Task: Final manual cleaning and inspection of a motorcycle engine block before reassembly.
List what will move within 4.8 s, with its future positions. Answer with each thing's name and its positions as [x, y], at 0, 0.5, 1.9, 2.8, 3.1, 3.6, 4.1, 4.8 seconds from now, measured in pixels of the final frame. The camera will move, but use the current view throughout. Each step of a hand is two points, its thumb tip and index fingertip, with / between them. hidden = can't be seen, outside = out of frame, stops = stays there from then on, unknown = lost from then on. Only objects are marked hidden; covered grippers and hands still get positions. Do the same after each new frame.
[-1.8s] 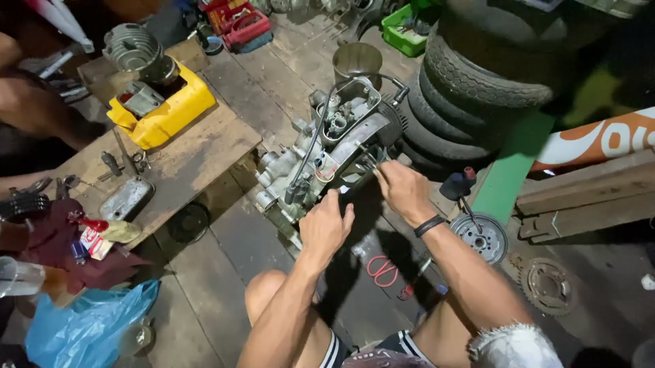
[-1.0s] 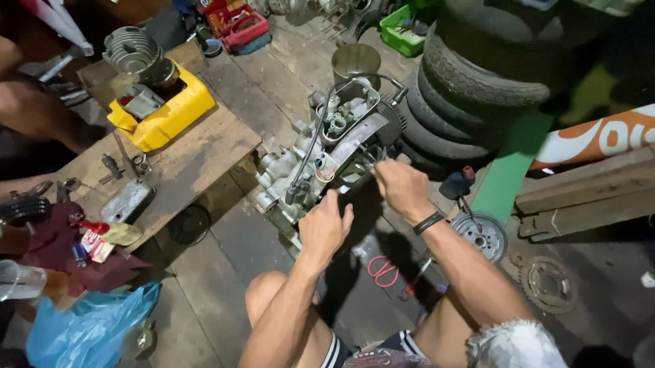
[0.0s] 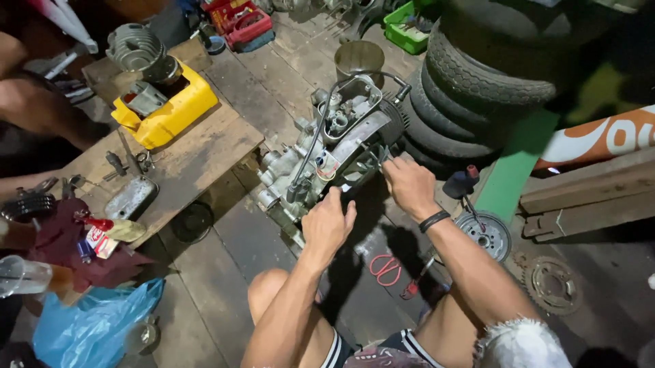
right hand: [385, 170]/[392, 175] [384, 173]/[391, 177] [384, 172]/[384, 174] [377, 165]/[378, 171] [380, 170]/[384, 174] stops

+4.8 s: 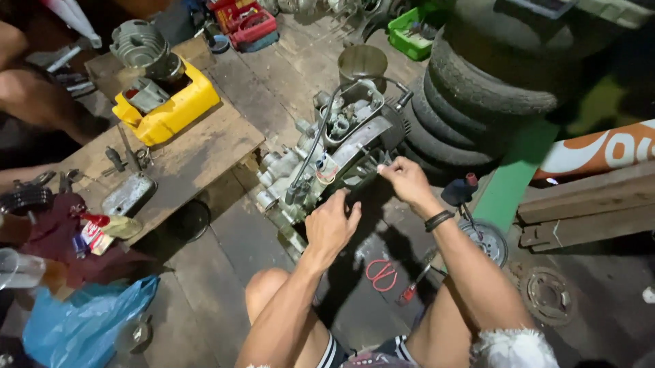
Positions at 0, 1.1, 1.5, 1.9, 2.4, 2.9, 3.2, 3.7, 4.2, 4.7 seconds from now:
thin metal scraping tool: [376, 165] [370, 167] [378, 167] [378, 170] [376, 169] [384, 169] [386, 174] [382, 180] [381, 177] [380, 175]
left hand: [357, 205]/[347, 194] [360, 200]/[349, 181] [353, 204]/[346, 179] [355, 204]/[346, 180] [354, 206]/[347, 182] [350, 207]/[346, 183] [352, 209]/[343, 181] [356, 215]/[346, 189] stops
right hand: [381, 171]/[387, 176] [375, 173]/[384, 174] [384, 173]/[393, 175] [389, 175]/[398, 177] [385, 175]/[396, 176] [395, 175]/[406, 177] [399, 181]/[407, 183] [384, 192]/[386, 194] [388, 187]/[388, 187] [388, 185]/[386, 185]

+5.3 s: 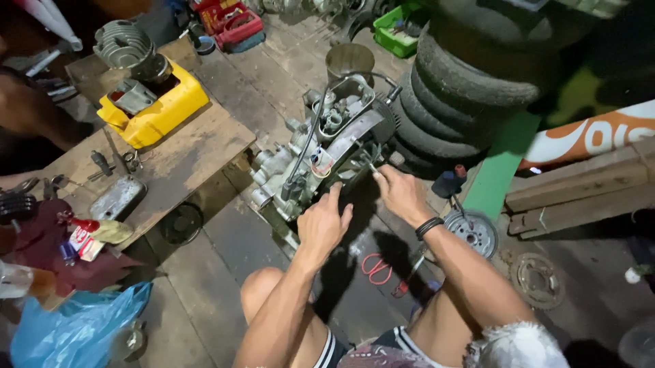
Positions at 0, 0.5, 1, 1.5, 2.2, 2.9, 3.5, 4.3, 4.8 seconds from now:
thin metal scraping tool: [372, 168] [370, 166] [370, 165] [371, 165] [366, 173] [370, 183] [365, 179] [373, 174] [373, 170]
right hand: [378, 177]/[380, 178] [378, 177]/[379, 179] [383, 175]/[386, 181] [384, 175]/[389, 181] [377, 178]/[385, 186] [385, 188]/[382, 187] [380, 183]/[382, 188] [380, 183]/[386, 185] [378, 178]/[380, 179]

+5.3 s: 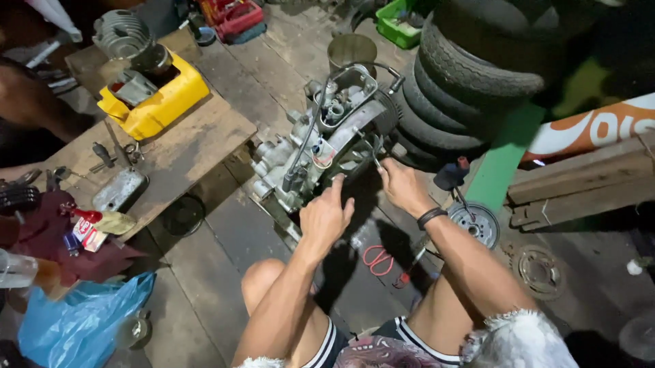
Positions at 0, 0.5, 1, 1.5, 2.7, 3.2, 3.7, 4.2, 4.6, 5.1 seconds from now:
right hand: [381, 170]/[384, 170] [384, 172]/[384, 174] [376, 173]/[378, 174] [378, 168]/[381, 170] [377, 173]/[381, 174] [380, 172]/[385, 175] [380, 176]/[384, 177] [374, 172]/[377, 173] [395, 159]/[400, 171] [389, 170]/[395, 170]

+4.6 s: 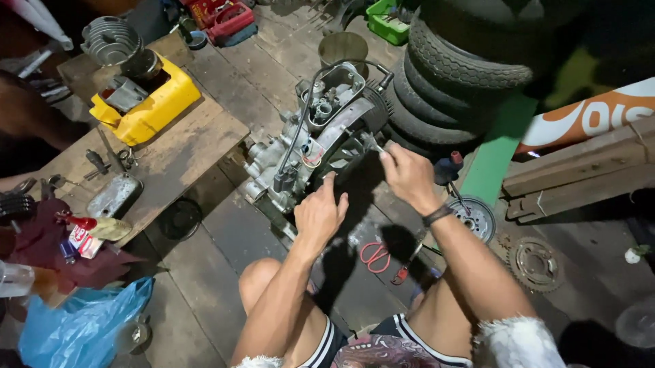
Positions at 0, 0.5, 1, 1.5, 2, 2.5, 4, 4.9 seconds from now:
thin metal scraping tool: [375, 146] [367, 153] [404, 155] [394, 153] [401, 147] [401, 148] [369, 147] [373, 168]
left hand: [343, 198]/[331, 175] [343, 197]/[331, 175] [335, 201]/[327, 189] [341, 216]/[325, 201] [338, 196]/[330, 187] [354, 190]/[336, 170] [344, 178]/[335, 168] [344, 177]/[338, 167]
right hand: [385, 152]/[391, 163] [379, 163]/[386, 163] [405, 162]/[410, 156] [405, 157]/[404, 158] [411, 156]/[409, 154] [409, 156]/[406, 147] [376, 155]/[382, 157] [379, 178]/[386, 179]

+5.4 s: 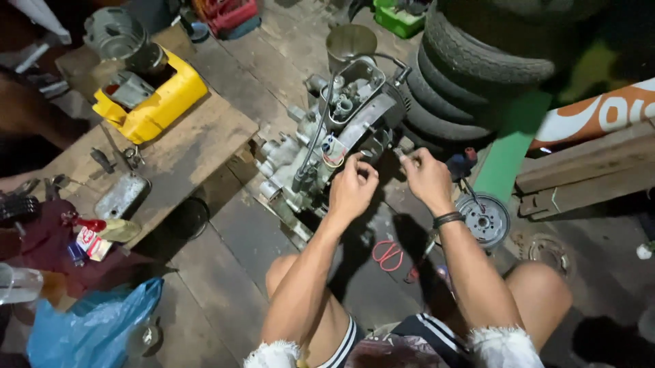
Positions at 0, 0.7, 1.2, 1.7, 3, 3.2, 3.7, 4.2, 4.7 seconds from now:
thin metal scraping tool: [399, 153] [390, 149] [391, 145] [392, 171] [426, 157] [427, 160] [386, 141] [390, 138] [395, 161]
left hand: [374, 177]/[364, 158] [371, 191]/[364, 177] [372, 186]/[366, 179] [372, 187]/[367, 179] [363, 174]/[365, 177] [361, 174]/[366, 175] stops
right hand: [404, 163]/[411, 162] [391, 156]/[395, 157] [392, 154]/[398, 157] [401, 181]/[406, 182] [440, 166]/[444, 161] [436, 169]/[435, 164] [393, 146]/[403, 150] [396, 147]/[403, 147] [405, 166]/[408, 169]

